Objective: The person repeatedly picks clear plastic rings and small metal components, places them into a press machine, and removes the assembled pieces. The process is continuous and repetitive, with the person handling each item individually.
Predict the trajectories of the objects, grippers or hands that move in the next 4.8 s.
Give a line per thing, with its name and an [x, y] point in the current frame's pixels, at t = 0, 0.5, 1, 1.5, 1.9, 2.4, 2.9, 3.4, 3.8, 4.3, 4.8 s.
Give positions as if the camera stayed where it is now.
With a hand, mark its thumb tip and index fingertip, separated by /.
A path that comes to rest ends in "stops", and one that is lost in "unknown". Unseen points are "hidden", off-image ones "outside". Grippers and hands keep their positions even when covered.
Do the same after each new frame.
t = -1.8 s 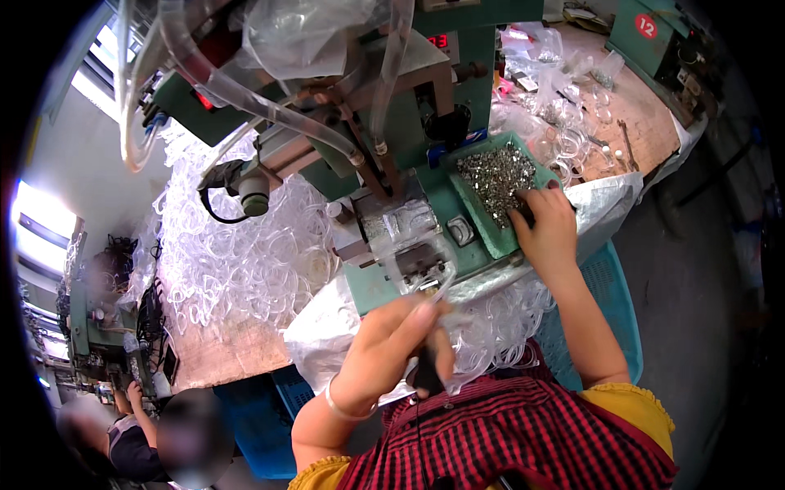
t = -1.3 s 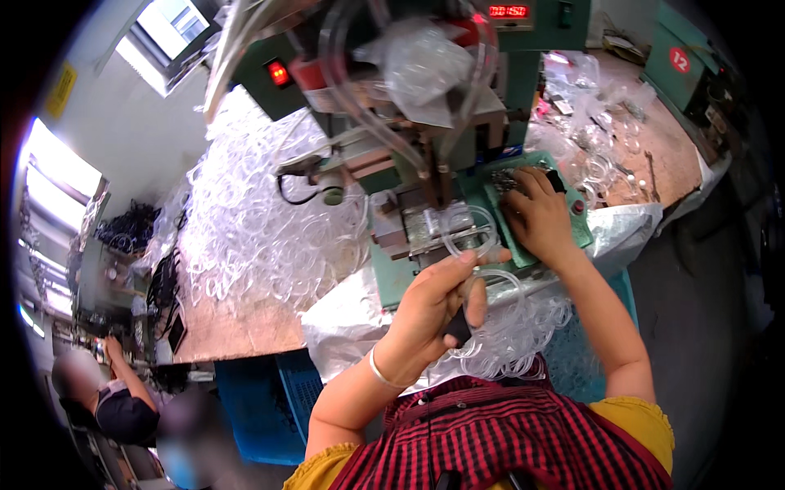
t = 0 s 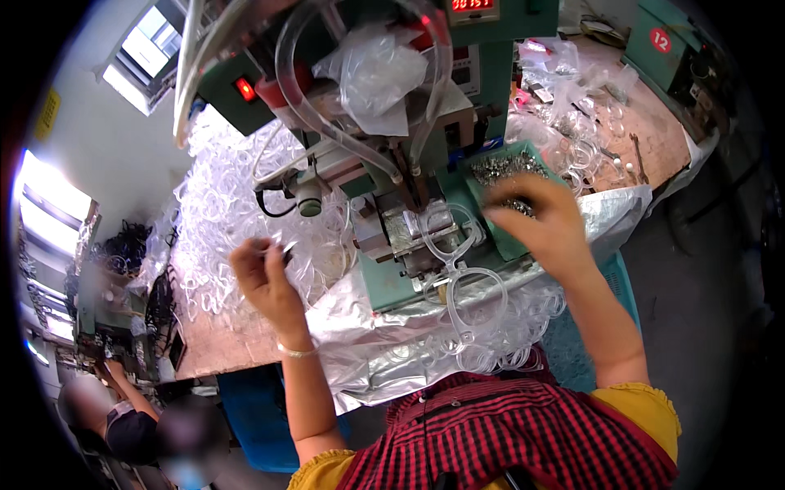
clear plastic eyeglass frame: hidden [285, 262] [462, 258] [453, 267] [453, 267] [453, 267] [453, 267] hidden hidden hidden hidden
clear plastic eyeglass frame: hidden hidden hidden hidden hidden [256, 257] [309, 267] [398, 300] [461, 259] [459, 269] [459, 269]
left hand: [267, 251]/[259, 249] [267, 269]/[254, 261] [447, 280]/[444, 289] [348, 330]/[348, 322] [264, 261]/[272, 256] [251, 267]/[252, 255] [293, 272]/[288, 269] [399, 272]/[392, 278] [450, 276]/[450, 284] [323, 286]/[327, 275] [310, 262]/[312, 251]
right hand: [499, 219]/[494, 199] [428, 208]/[430, 162] [512, 200]/[513, 185] [518, 191]/[516, 184] [503, 187]/[498, 178] [539, 241]/[540, 199] [435, 202]/[437, 155] [477, 214]/[470, 174] [484, 178]/[484, 172] [534, 177]/[532, 173] [565, 227]/[567, 219]

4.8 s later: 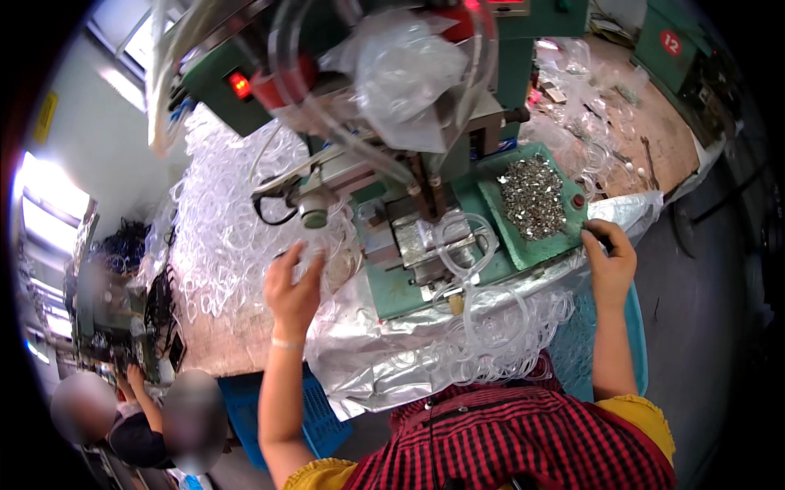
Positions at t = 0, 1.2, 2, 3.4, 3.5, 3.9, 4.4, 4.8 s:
clear plastic eyeglass frame: hidden [419, 313] [470, 281] [470, 281] [470, 281] hidden hidden hidden
clear plastic eyeglass frame: hidden hidden hidden [322, 279] [312, 273] [322, 241] [480, 275] [476, 281]
left hand: [311, 266]/[313, 255] [423, 301]/[449, 314] [452, 289]/[474, 295] [306, 277]/[303, 272] [288, 279]/[286, 271] [305, 257]/[304, 250] [463, 292]/[468, 296] [313, 340]/[307, 336]
right hand: [579, 234]/[581, 225] [515, 252]/[520, 205] [517, 185]/[511, 172] [449, 207]/[454, 154] [450, 208]/[455, 151] [454, 229]/[455, 166] [502, 182]/[503, 173] [564, 189]/[561, 184]

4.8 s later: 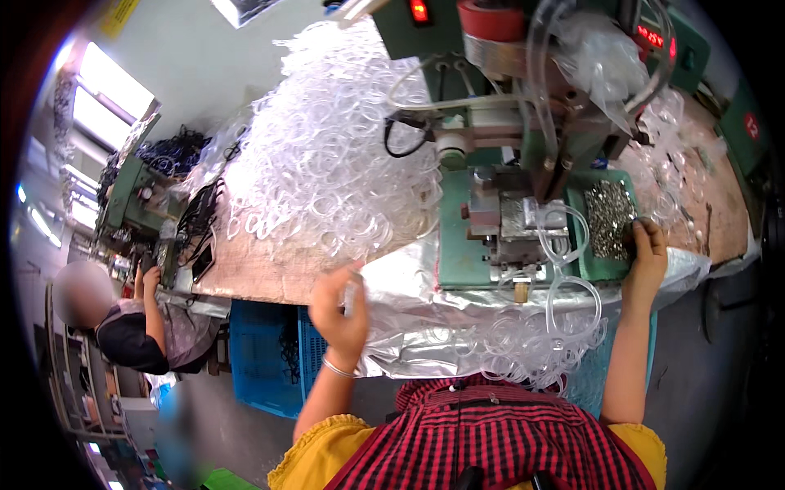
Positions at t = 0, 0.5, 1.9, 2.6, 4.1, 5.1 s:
clear plastic eyeglass frame: hidden hidden [540, 267] [562, 269] hidden hidden
clear plastic eyeglass frame: hidden hidden hidden hidden [435, 142] [559, 270]
left hand: [368, 286]/[366, 279] [392, 201]/[386, 203] [548, 283]/[549, 290] [337, 232]/[343, 221] [405, 150]/[396, 138] [423, 302]/[426, 298]
right hand: [635, 223]/[634, 217] [626, 222]/[628, 211] [604, 224]/[610, 211] [623, 211]/[623, 201] [544, 204]/[553, 155] [636, 222]/[632, 211]

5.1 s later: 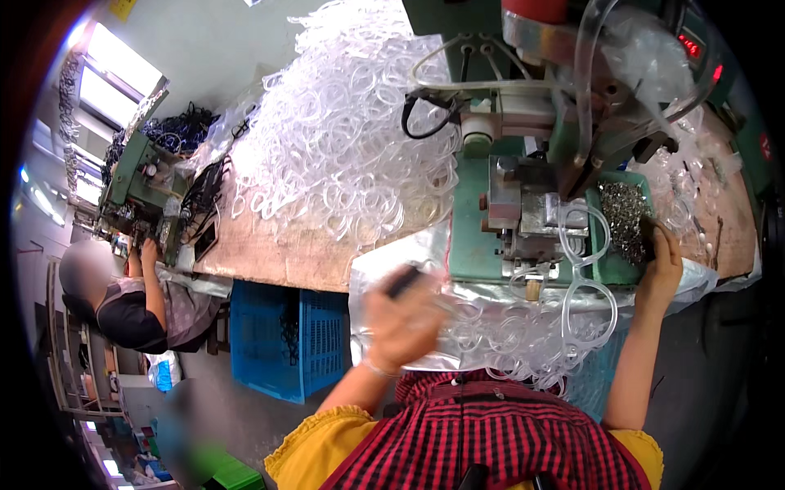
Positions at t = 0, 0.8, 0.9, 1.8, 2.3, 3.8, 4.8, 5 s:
clear plastic eyeglass frame: hidden [389, 210] [405, 192] [528, 270] [579, 272] [579, 272] hidden hidden
clear plastic eyeglass frame: hidden hidden hidden hidden hidden [411, 212] [584, 269] [578, 270]
left hand: [433, 294]/[437, 290] [375, 195]/[374, 190] [391, 192]/[386, 184] [540, 244]/[529, 249] [516, 282]/[533, 277] [396, 205]/[404, 203] [573, 244]/[582, 265] [540, 297]/[540, 295]
right hand: [652, 228]/[649, 217] [649, 270]/[651, 258] [632, 249]/[635, 232] [603, 223]/[609, 188] [627, 226]/[633, 219] [575, 200]/[588, 156] [631, 221]/[636, 217] [634, 217]/[637, 213]

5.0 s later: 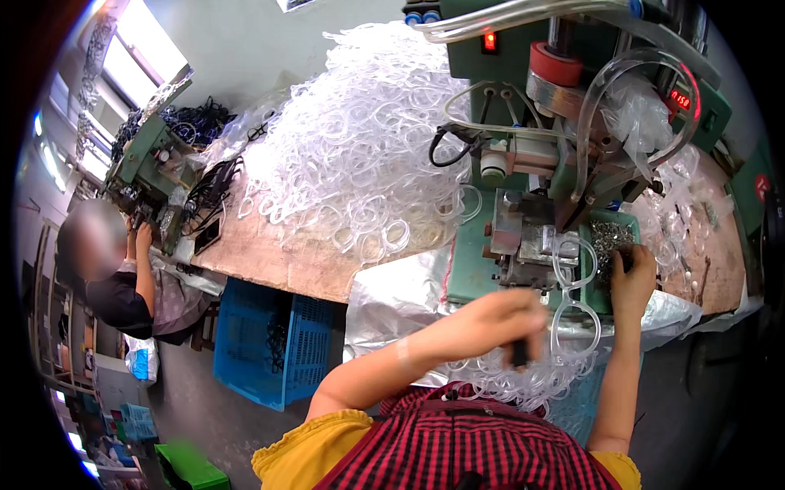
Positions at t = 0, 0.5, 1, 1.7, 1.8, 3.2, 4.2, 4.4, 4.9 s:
clear plastic eyeglass frame: hidden hidden [371, 230] [453, 131] [455, 137] [487, 192] [472, 238] [456, 226] [479, 127]
left hand: [532, 320]/[531, 319] [295, 249]/[295, 249] [375, 235]/[372, 226] [450, 127]/[459, 108] [450, 144]/[464, 123] [483, 193]/[485, 176] [466, 240]/[473, 234] [449, 228]/[456, 222] [485, 139]/[481, 123]
right hand: [623, 256]/[626, 252] [617, 252]/[615, 243] [626, 283]/[626, 274] [559, 229]/[571, 196] [570, 229]/[579, 201] [618, 247]/[623, 243] [614, 266]/[612, 253] [577, 230]/[583, 213] [558, 231]/[575, 206]

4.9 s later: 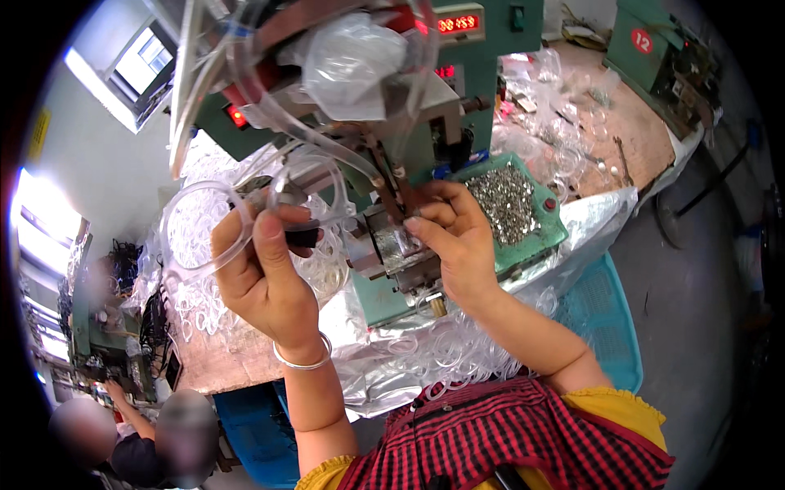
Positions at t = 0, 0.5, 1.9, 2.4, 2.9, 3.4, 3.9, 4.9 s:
clear plastic eyeglass frame: [258, 208] [440, 303] [448, 282] [448, 282] hidden hidden hidden hidden
clear plastic eyeglass frame: hidden hidden hidden [299, 269] [287, 218] [452, 275] [449, 284] [449, 284]
left hand: [263, 218]/[263, 200] [423, 294]/[453, 306] [252, 306]/[252, 298] [295, 267]/[294, 269] [267, 245]/[259, 235] [440, 291]/[442, 302] [267, 320]/[263, 316] [293, 269]/[287, 267]
right hand: [412, 228]/[421, 193] [452, 222]/[454, 212] [525, 216]/[527, 207] [434, 216]/[433, 177] [413, 232]/[419, 179] [501, 217]/[503, 204] [550, 200]/[545, 195] [436, 219]/[438, 185]

